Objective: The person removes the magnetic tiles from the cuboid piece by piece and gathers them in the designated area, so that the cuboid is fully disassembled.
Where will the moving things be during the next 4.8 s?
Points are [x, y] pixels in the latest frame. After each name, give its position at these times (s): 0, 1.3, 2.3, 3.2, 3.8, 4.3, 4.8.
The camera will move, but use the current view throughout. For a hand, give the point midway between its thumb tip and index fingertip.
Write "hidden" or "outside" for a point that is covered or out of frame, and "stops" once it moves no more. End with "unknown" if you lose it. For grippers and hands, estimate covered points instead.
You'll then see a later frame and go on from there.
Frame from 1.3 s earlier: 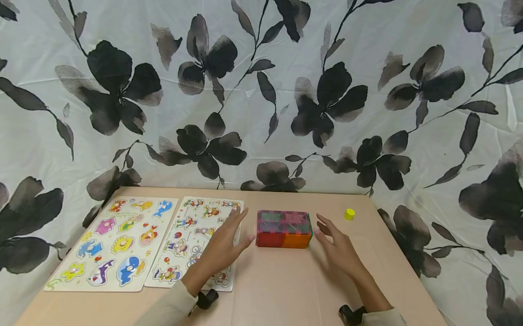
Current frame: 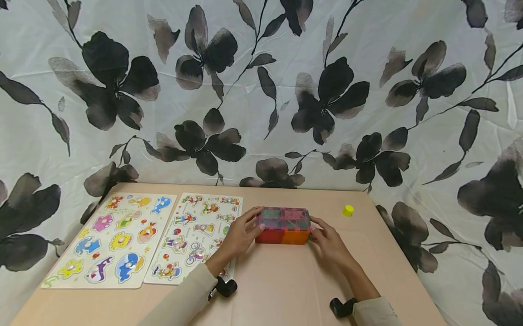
green square magnetic tile: hidden [333, 226] [350, 233] stops
pink square magnetic tile: [296, 218] [296, 218] [296, 218] [296, 218] [296, 212] [325, 210] [324, 226]
right hand: [309, 223] [345, 224] [362, 230] [303, 222] [308, 213] [335, 212] [335, 227]

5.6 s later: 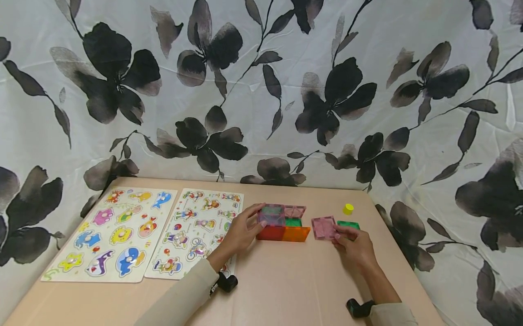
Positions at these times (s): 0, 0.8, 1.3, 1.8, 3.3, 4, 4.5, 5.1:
orange square magnetic tile: [296, 234] [296, 233] [297, 234] [302, 239] [377, 231] [379, 233] [377, 231] [379, 234]
right hand: [335, 233] [308, 232] [306, 234] [311, 234] [390, 233] [394, 241] [372, 230] [322, 217]

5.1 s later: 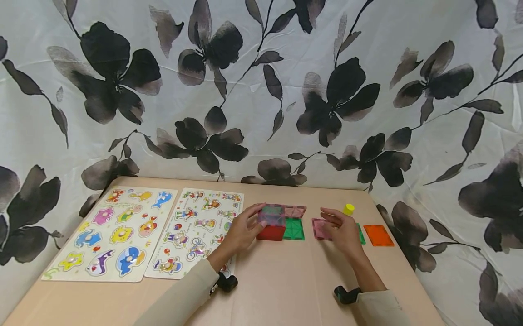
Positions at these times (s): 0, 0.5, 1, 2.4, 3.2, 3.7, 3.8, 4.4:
pink square magnetic tile: [294, 212] [295, 212] [295, 210] [321, 230] [325, 260] stops
right hand: [322, 217] [302, 210] [302, 205] [332, 222] [332, 251] [322, 237] [315, 233] [291, 226]

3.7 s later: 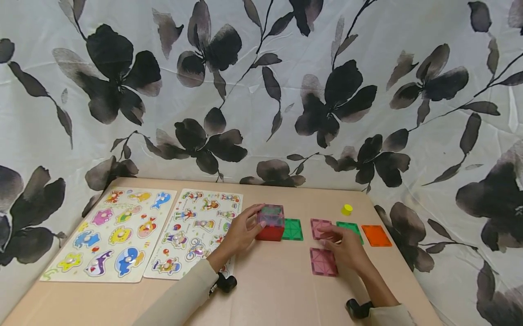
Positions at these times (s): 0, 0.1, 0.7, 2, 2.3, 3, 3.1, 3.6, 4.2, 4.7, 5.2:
green square magnetic tile: [292, 229] [292, 229] [292, 230] [298, 236] [305, 235] [339, 243] [344, 246] [357, 258] [357, 265] stops
right hand: [321, 237] [313, 234] [290, 227] [301, 235] [310, 235] [348, 245] [353, 247] [368, 261] [367, 262] [321, 242] [281, 222]

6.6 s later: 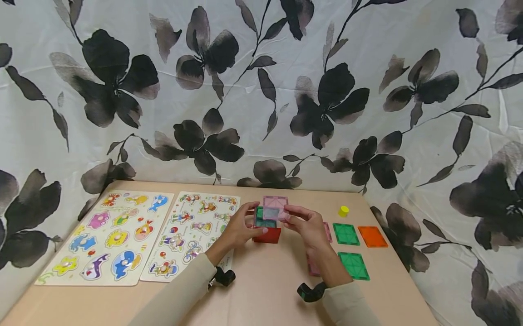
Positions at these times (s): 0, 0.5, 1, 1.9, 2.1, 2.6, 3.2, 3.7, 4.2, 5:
pink square magnetic tile: [275, 209] [301, 214] [329, 226] [382, 259] [386, 264] [387, 268] stops
red square magnetic tile: [266, 235] [266, 235] [266, 235] [266, 235] [266, 235] [266, 235] [266, 235] [266, 235] [266, 234] [281, 250]
right hand: [285, 212] [310, 218] [341, 228] [399, 258] [404, 265] [404, 266] [341, 244] [282, 240] [273, 239] [286, 249]

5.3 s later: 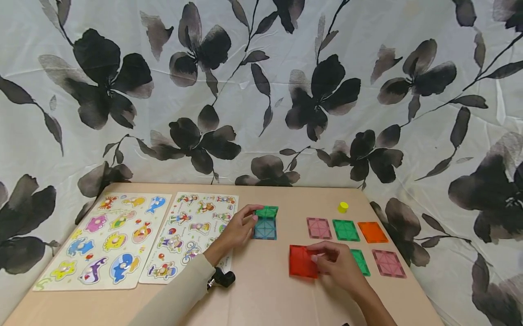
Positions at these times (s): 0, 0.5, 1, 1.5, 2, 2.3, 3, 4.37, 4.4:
red square magnetic tile: [303, 262] [328, 291] [330, 298] stops
green square magnetic tile: [266, 212] [266, 212] [266, 212] [266, 212] [266, 212] [266, 212] [266, 211] [293, 216] [295, 218]
right hand: [309, 254] [335, 279] [338, 288] [322, 267] [286, 233] [277, 214] [272, 207] [302, 208] [304, 210]

